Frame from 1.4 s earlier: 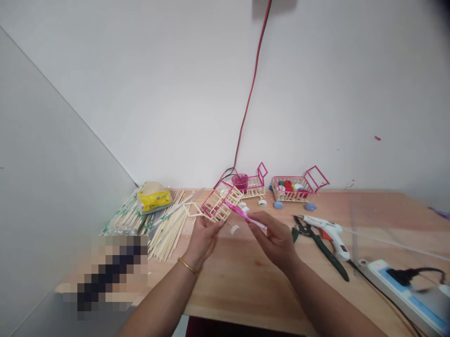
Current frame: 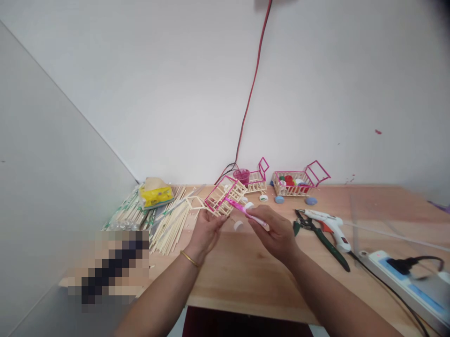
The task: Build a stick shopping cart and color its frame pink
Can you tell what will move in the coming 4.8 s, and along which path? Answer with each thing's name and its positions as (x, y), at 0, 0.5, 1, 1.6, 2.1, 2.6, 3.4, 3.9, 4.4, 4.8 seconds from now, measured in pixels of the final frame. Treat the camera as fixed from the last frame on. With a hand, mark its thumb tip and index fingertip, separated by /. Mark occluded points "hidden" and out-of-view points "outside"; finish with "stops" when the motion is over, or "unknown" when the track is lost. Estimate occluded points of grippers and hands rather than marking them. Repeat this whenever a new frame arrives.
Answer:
stick shopping cart with pink rim and unpainted handle: (226, 197) (226, 197) (226, 196) (223, 196) (222, 194) (220, 193) (219, 194) (224, 224) (233, 243) (235, 245)
pink and white toothbrush: (247, 213) (237, 223) (239, 223) (241, 223) (239, 224) (240, 223) (275, 194) (276, 193) (255, 214) (253, 215)
left hand: (229, 217)/(220, 200) (228, 216)/(219, 202) (229, 217)/(220, 201) (229, 216)/(220, 203) (228, 216)/(212, 197) (228, 216)/(210, 195) (214, 211)/(207, 190) (200, 223)/(216, 207) (208, 226)/(224, 212) (210, 228)/(226, 219)
right hand: (251, 220)/(246, 213) (245, 231)/(237, 223) (245, 230)/(238, 223) (247, 229)/(238, 222) (246, 230)/(238, 222) (247, 230)/(239, 222) (280, 200)/(278, 190) (285, 197)/(282, 191) (261, 216)/(256, 210) (259, 216)/(254, 212)

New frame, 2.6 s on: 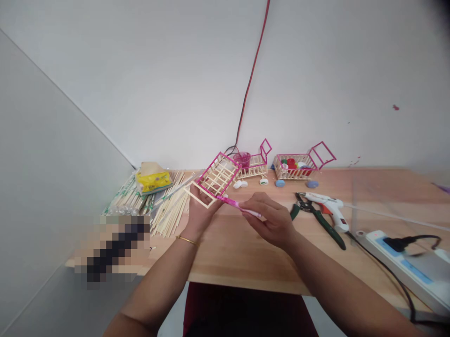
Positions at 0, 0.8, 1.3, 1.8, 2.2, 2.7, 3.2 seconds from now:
stick shopping cart with pink rim and unpainted handle: (219, 176) (218, 177) (223, 207) (232, 225) stops
pink and white toothbrush: (240, 206) (278, 176) (279, 174) (256, 197) (253, 198) (254, 196) (249, 199)
left hand: (227, 199)/(208, 178) (213, 195)/(205, 173) (198, 206)/(215, 190) (206, 209)/(223, 196) (209, 211)/(225, 203) (209, 211)/(226, 204) (209, 211)/(224, 206)
right hand: (247, 212)/(239, 205) (282, 182)/(280, 172) (289, 179)/(286, 172) (262, 198)/(257, 193) (259, 199)/(254, 195) stops

